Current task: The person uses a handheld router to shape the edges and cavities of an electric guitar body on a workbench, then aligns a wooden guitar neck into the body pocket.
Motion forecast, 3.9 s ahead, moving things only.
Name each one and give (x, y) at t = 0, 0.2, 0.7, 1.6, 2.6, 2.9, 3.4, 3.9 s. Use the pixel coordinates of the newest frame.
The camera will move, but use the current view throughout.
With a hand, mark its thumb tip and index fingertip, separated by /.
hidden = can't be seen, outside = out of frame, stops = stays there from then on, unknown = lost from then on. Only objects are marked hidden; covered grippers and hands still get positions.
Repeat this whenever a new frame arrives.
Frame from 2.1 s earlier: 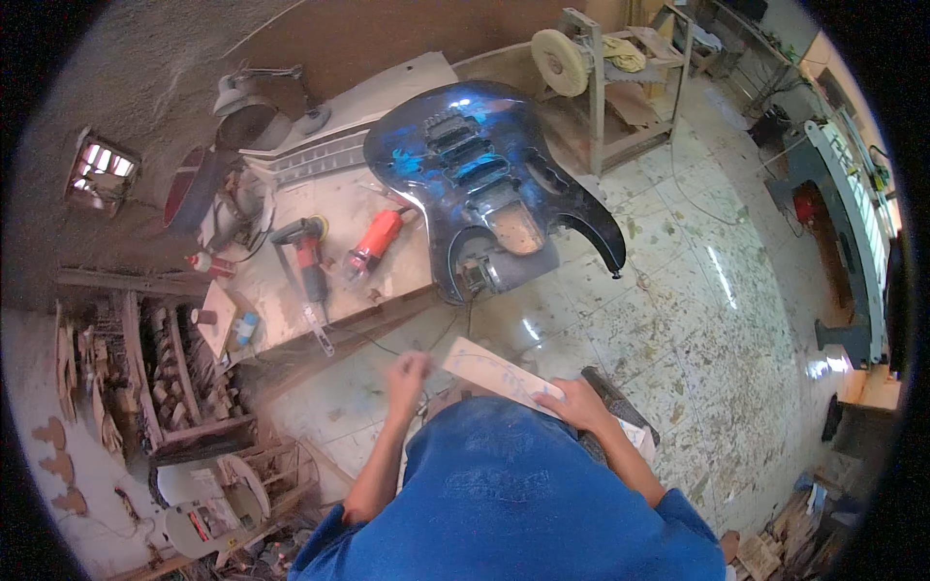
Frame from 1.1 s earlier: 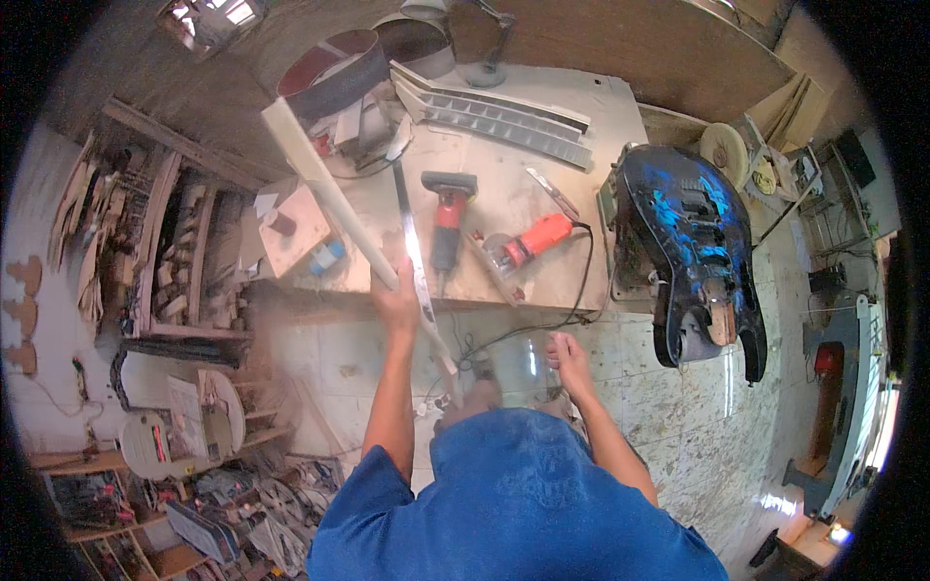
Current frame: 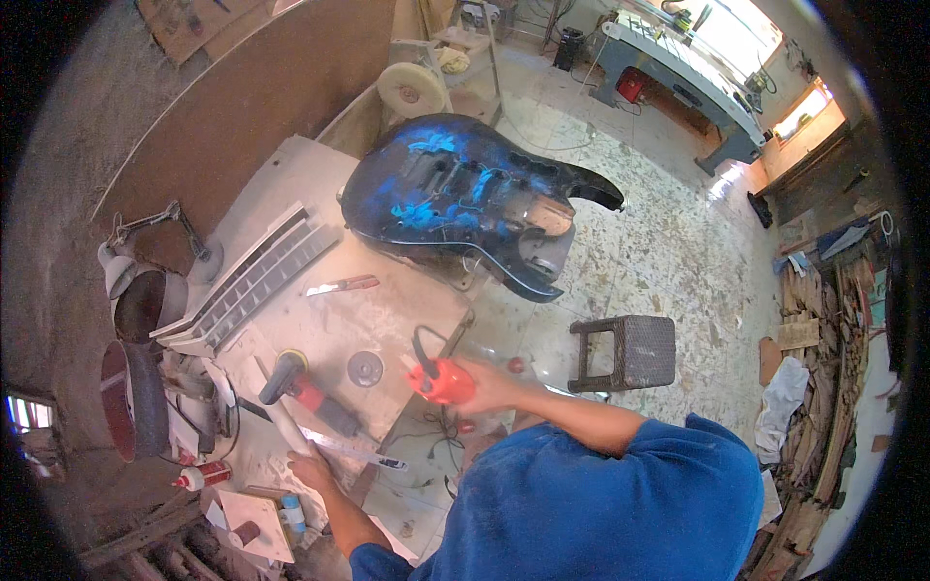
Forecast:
pale wooden guitar neck: (296, 440) (293, 443) (334, 467) stops
red corded handheld router: (456, 385) (526, 390) (687, 334) (687, 266) (712, 260) (719, 186) (563, 145) (551, 149)
left hand: (311, 441)/(292, 454) (306, 449)/(288, 459) (337, 405)/(325, 408) (466, 357)/(456, 373) (500, 450)/(482, 450) (501, 333)/(489, 332) (488, 241)/(469, 200) (465, 231)/(455, 184)
right hand: (455, 408)/(447, 376) (525, 411)/(513, 382) (642, 357)/(634, 323) (637, 293)/(648, 247) (670, 292)/(674, 247) (643, 215)/(640, 152) (527, 178)/(532, 113) (519, 185)/(524, 124)

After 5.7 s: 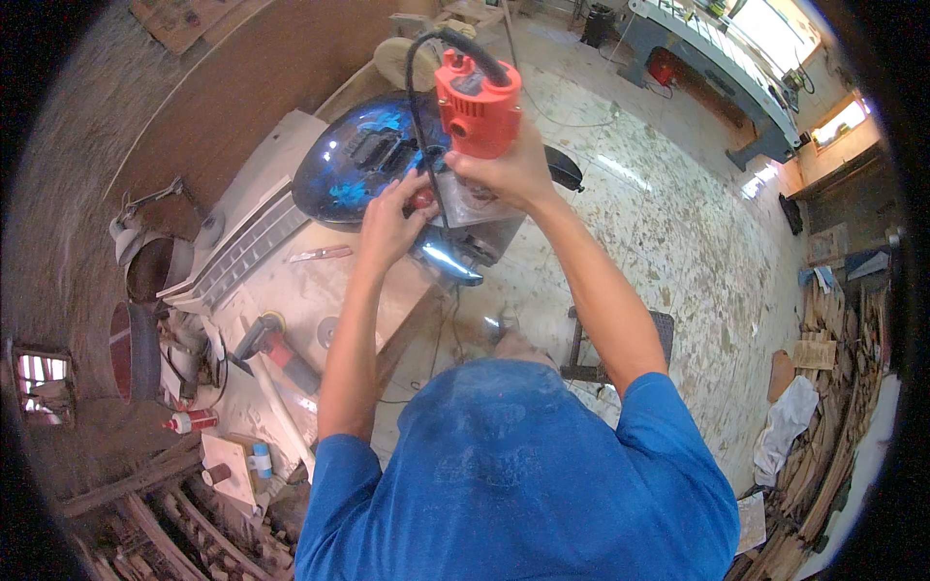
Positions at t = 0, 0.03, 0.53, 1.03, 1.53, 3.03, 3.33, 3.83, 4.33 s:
red corded handheld router: (480, 128) (477, 125) (483, 136) (474, 122) (483, 128) (477, 122) (460, 119) (449, 124) (453, 126)
left hand: (434, 211)/(428, 179) (433, 209)/(426, 177) (431, 222)/(428, 191) (430, 208)/(422, 179) (431, 212)/(428, 183) (428, 208)/(425, 179) (419, 205)/(413, 179) (411, 211)/(406, 181) (408, 212)/(406, 183)
right hand: (449, 160)/(466, 118) (446, 158)/(464, 114) (451, 167)/(465, 128) (445, 153)/(463, 110) (452, 161)/(472, 103) (451, 153)/(466, 108) (435, 151)/(453, 89) (424, 158)/(444, 92) (420, 159)/(438, 115)

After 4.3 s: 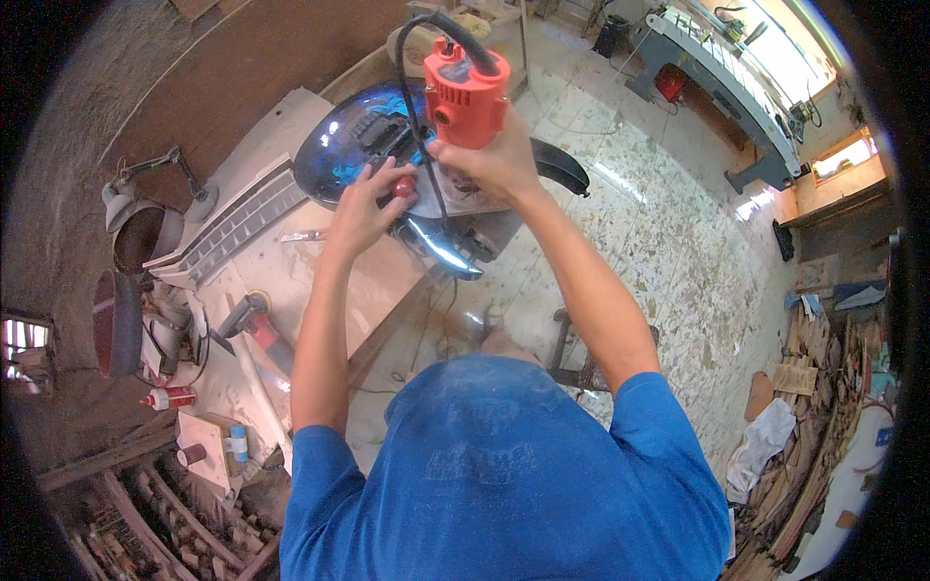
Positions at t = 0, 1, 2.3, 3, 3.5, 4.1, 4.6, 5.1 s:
red corded handheld router: (466, 118) (459, 118) (452, 118) (454, 117) (452, 118) (455, 115) (492, 104) (489, 96)
left hand: (410, 200)/(410, 170) (405, 200)/(406, 169) (398, 199)/(404, 169) (401, 196)/(407, 167) (402, 197)/(406, 167) (401, 196)/(405, 166) (429, 182)/(430, 157) (430, 175)/(427, 151)
right hand: (432, 147)/(454, 104) (428, 150)/(454, 90) (423, 151)/(457, 84) (426, 148)/(456, 85) (424, 149)/(455, 86) (423, 151)/(457, 84) (459, 129)/(478, 95) (455, 122)/(475, 85)

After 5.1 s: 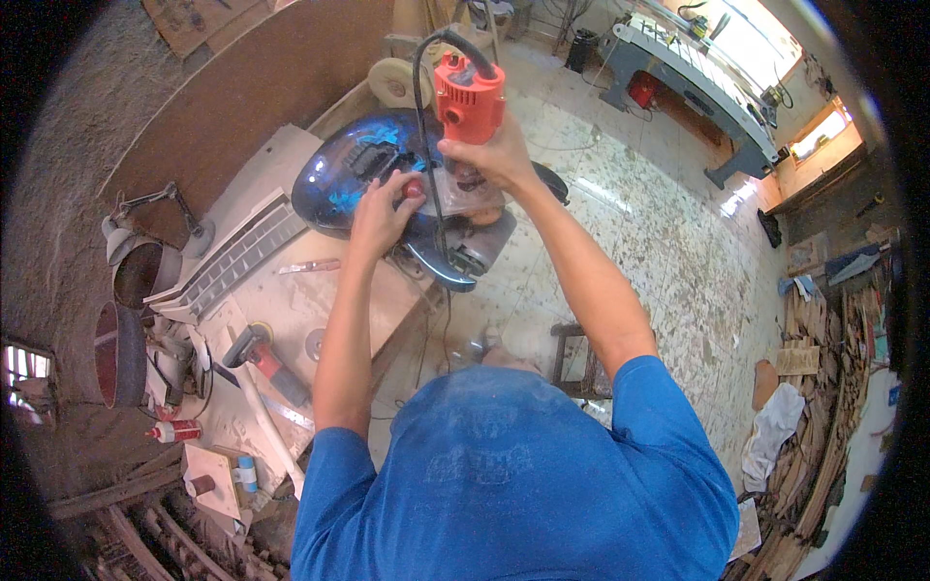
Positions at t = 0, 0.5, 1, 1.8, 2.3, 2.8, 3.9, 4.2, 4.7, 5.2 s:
red corded handheld router: (469, 119) (469, 118) (478, 121) (508, 134) (517, 139) (513, 136) (474, 120) (471, 119) (477, 121) (514, 136)
left hand: (420, 197)/(416, 176) (419, 197)/(414, 174) (426, 200)/(423, 177) (441, 212)/(440, 185) (446, 214)/(450, 188) (442, 214)/(444, 185) (422, 199)/(418, 176) (420, 199)/(416, 175) (425, 201)/(419, 177) (446, 214)/(444, 186)
right hand: (441, 145)/(456, 109) (441, 145)/(455, 110) (450, 149)/(465, 114) (478, 161)/(491, 133) (487, 165)/(501, 136) (482, 163)/(495, 134) (447, 148)/(463, 114) (442, 148)/(459, 109) (449, 151)/(464, 115) (481, 168)/(497, 129)

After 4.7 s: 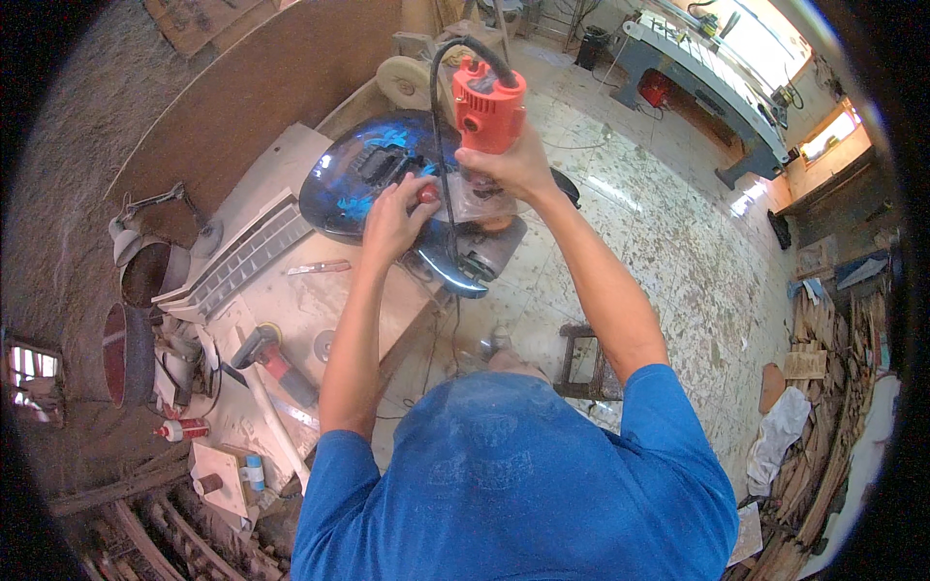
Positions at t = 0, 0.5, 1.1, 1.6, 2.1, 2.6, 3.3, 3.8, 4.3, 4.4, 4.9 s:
red corded handheld router: (487, 125) (524, 140) (531, 144) (516, 137) (487, 126) (483, 122) (484, 121) (475, 124) (469, 131) (468, 133) (461, 141)
left hand: (434, 205)/(428, 181) (455, 219)/(453, 190) (456, 220)/(459, 192) (451, 215)/(448, 187) (433, 202)/(426, 177) (430, 200)/(422, 173) (432, 196)/(427, 176) (425, 203)/(418, 183) (420, 211)/(412, 190) (418, 212)/(411, 191) (411, 219)/(405, 195)
right hand: (458, 156)/(473, 119) (490, 174)/(507, 134) (499, 177)/(514, 139) (486, 165)/(499, 135) (458, 156)/(473, 115) (454, 152)/(470, 116) (455, 147)/(473, 111) (446, 154)/(464, 115) (438, 164)/(457, 128) (436, 164)/(457, 127) (432, 172)/(453, 131)

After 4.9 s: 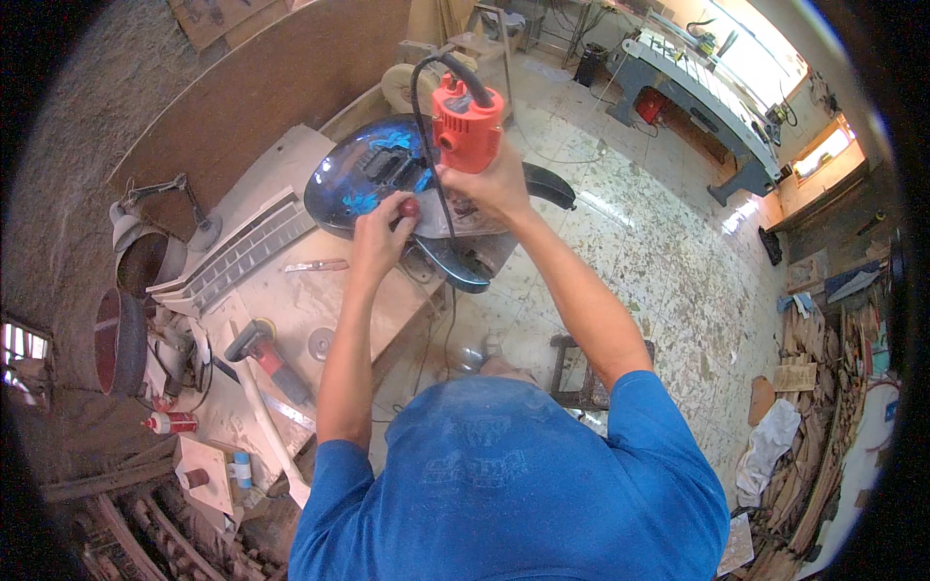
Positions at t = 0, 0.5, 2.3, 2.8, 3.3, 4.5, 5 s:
red corded handheld router: (466, 144) (465, 144) (488, 155) (475, 150) (463, 147) (490, 157) (481, 154)
left hand: (413, 218)/(409, 194) (412, 220)/(407, 196) (425, 227)/(425, 205) (418, 224)/(416, 201) (412, 220)/(405, 198) (427, 228)/(426, 205) (423, 223)/(420, 202)
right hand: (438, 170)/(460, 133) (438, 172)/(458, 136) (458, 183)/(481, 143) (446, 179)/(466, 143) (436, 174)/(459, 132) (458, 184)/(477, 151) (450, 183)/(471, 142)

